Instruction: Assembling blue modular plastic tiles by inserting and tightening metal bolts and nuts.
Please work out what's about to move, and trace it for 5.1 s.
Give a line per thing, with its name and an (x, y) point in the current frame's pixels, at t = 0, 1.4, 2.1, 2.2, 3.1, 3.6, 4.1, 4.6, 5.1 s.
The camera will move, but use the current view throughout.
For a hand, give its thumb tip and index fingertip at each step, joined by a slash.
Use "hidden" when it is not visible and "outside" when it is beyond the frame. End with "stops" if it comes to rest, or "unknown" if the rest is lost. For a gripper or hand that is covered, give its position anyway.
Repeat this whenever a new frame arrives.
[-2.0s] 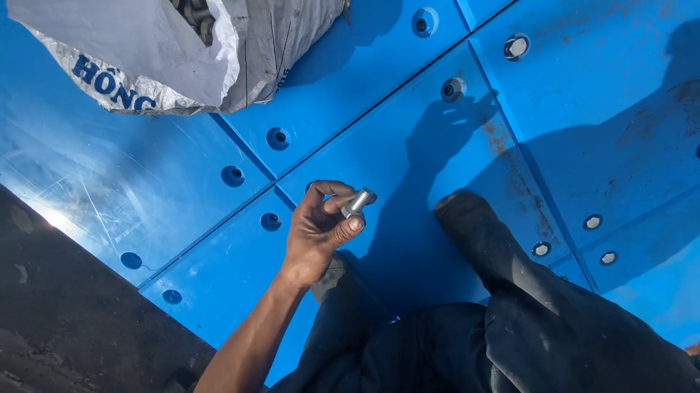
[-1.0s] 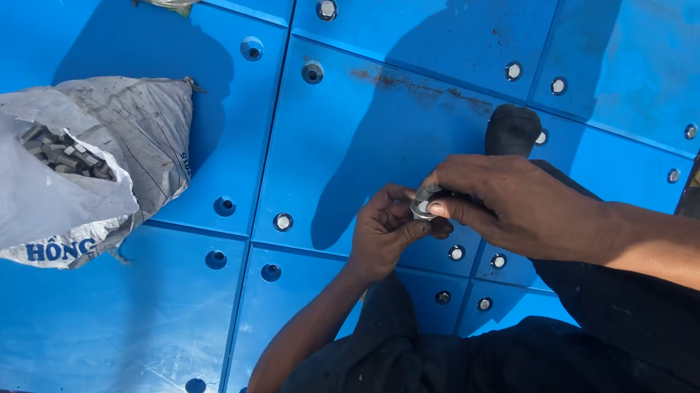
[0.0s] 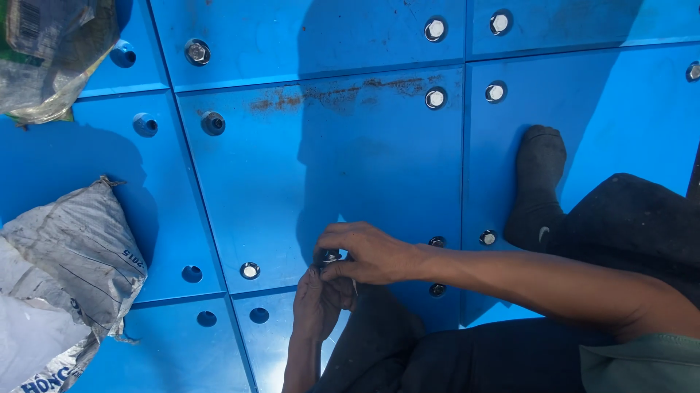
silver hex bolt with washer: (331, 257) (268, 153) (207, 124) (206, 123) (221, 96) (205, 125) (209, 126) stops
left hand: (319, 272)/(339, 267) (209, 192)/(193, 182) (193, 149)/(182, 139) (195, 148)/(184, 138) (198, 149)/(193, 141) (194, 140)/(187, 133) (200, 137)/(192, 130) (200, 137)/(192, 131) (210, 181)/(193, 168)
right hand: (326, 281)/(320, 264) (269, 165)/(256, 156) (227, 134)/(207, 134) (226, 133)/(208, 137) (218, 89)/(218, 91) (197, 124)/(202, 123) (208, 130)/(208, 114) (212, 129)/(214, 110) (204, 125)/(209, 113)

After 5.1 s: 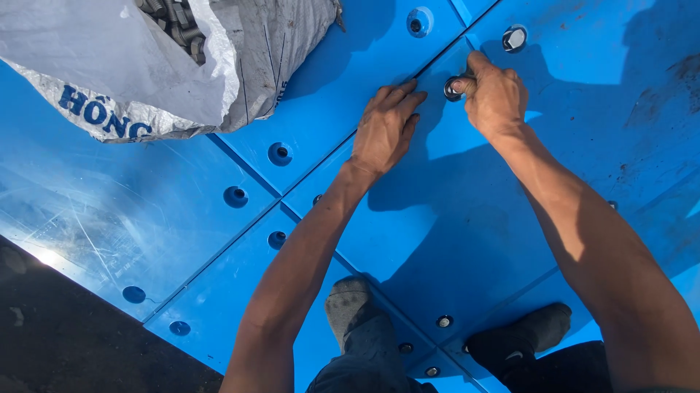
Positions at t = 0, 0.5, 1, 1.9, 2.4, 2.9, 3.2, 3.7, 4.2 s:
silver hex bolt with washer: (454, 88) (448, 106) (448, 100) (444, 95) (448, 93) (443, 92) (440, 91) stops
left hand: (412, 120)/(419, 98) (345, 164)/(339, 138) (342, 160)/(334, 139) stops
right hand: (453, 79)/(468, 78) (458, 93)/(470, 93) (459, 102)/(461, 82) (462, 98)/(464, 79) (448, 95)/(473, 95) (462, 91)/(468, 74) (456, 89)/(484, 99) (457, 80)/(481, 80) (457, 95)/(478, 84)

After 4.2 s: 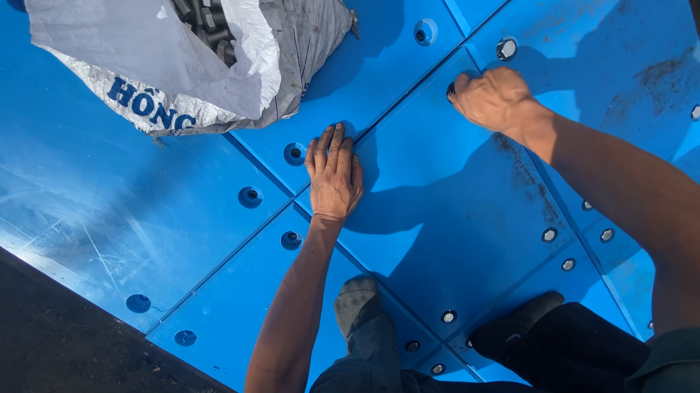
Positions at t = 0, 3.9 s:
left hand: (354, 155)/(349, 136) (294, 332)/(294, 309)
right hand: (457, 99)/(476, 88) outside

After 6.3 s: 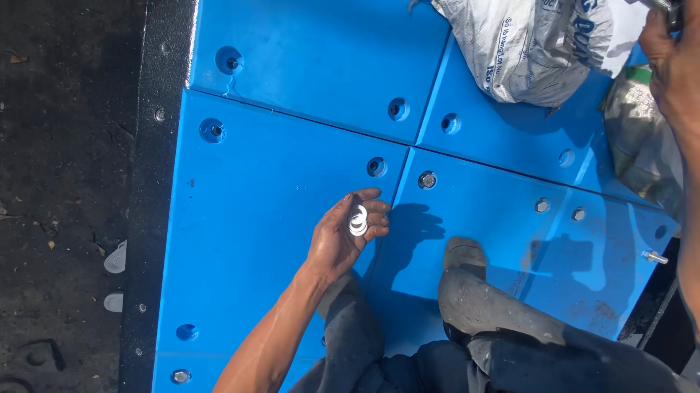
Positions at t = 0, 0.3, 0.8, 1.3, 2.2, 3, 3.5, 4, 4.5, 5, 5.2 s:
silver hex bolt: hidden (445, 202) (436, 211) (412, 215) (411, 235) (390, 235) (390, 233) (393, 224) (375, 167) (373, 169) (377, 164)
bunch of silver hex bolts: hidden (476, 169) (389, 247) (378, 283) (381, 268) (376, 268) (378, 271) (382, 276) (278, 338) (332, 377) outside
bunch of silver washers: (358, 219) (395, 207) (376, 234) (372, 266) (362, 252) hidden hidden hidden (264, 321) hidden hidden
single silver washer: hidden hidden hidden hidden (394, 241) (379, 237) (386, 234) (393, 228) (372, 170) hidden hidden
left hand: (349, 196)/(378, 196) (355, 175)/(411, 171) (360, 205)/(398, 197) (363, 242)/(374, 254) (386, 241)/(390, 232) (372, 236)/(380, 233) (383, 237)/(384, 232) (380, 239)/(385, 221) (257, 281)/(293, 280) (312, 346)/(334, 367) (280, 382)/outside

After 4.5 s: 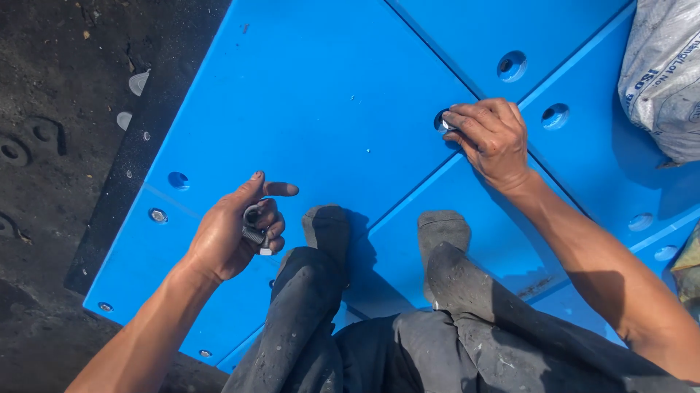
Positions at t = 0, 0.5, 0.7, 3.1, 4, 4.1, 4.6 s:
bunch of silver hex bolts: (258, 238) (291, 301) (245, 316) hidden (298, 244) (301, 244) (305, 251)
left hand: (264, 172)/(300, 192) (287, 263)/(298, 293) (241, 277)/(252, 307) (204, 90)/(221, 94) (284, 217)/(309, 213) (288, 219)/(311, 221) (297, 227)/(313, 227)
right hand: (447, 136)/(447, 118) (454, 137)/(446, 125) (465, 128)/(462, 113) (446, 125)/(453, 114) (452, 125)/(445, 111) (454, 121)/(455, 114) (466, 113)/(457, 107)

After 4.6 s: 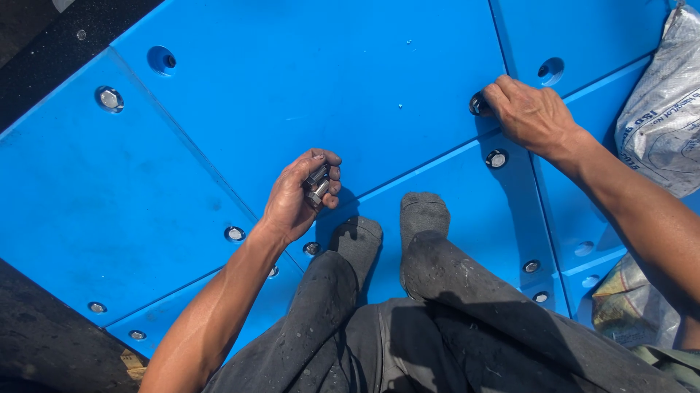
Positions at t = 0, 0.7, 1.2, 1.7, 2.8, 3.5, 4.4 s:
bunch of silver hex bolts: (317, 187) (324, 183) (326, 186) (329, 184) (329, 185) (337, 193) (334, 190)
left hand: (317, 156)/(333, 163) (329, 154)/(340, 160) (335, 158)/(342, 165) (336, 155)/(343, 164) (340, 158)/(345, 166) (341, 162)/(355, 173) (340, 161)/(351, 170)
right hand: (500, 100)/(492, 94) (491, 102)/(492, 102) (481, 103)/(492, 106) (491, 101)/(495, 105) (477, 101)/(494, 100) (482, 102)/(484, 95) (494, 99)/(491, 93)

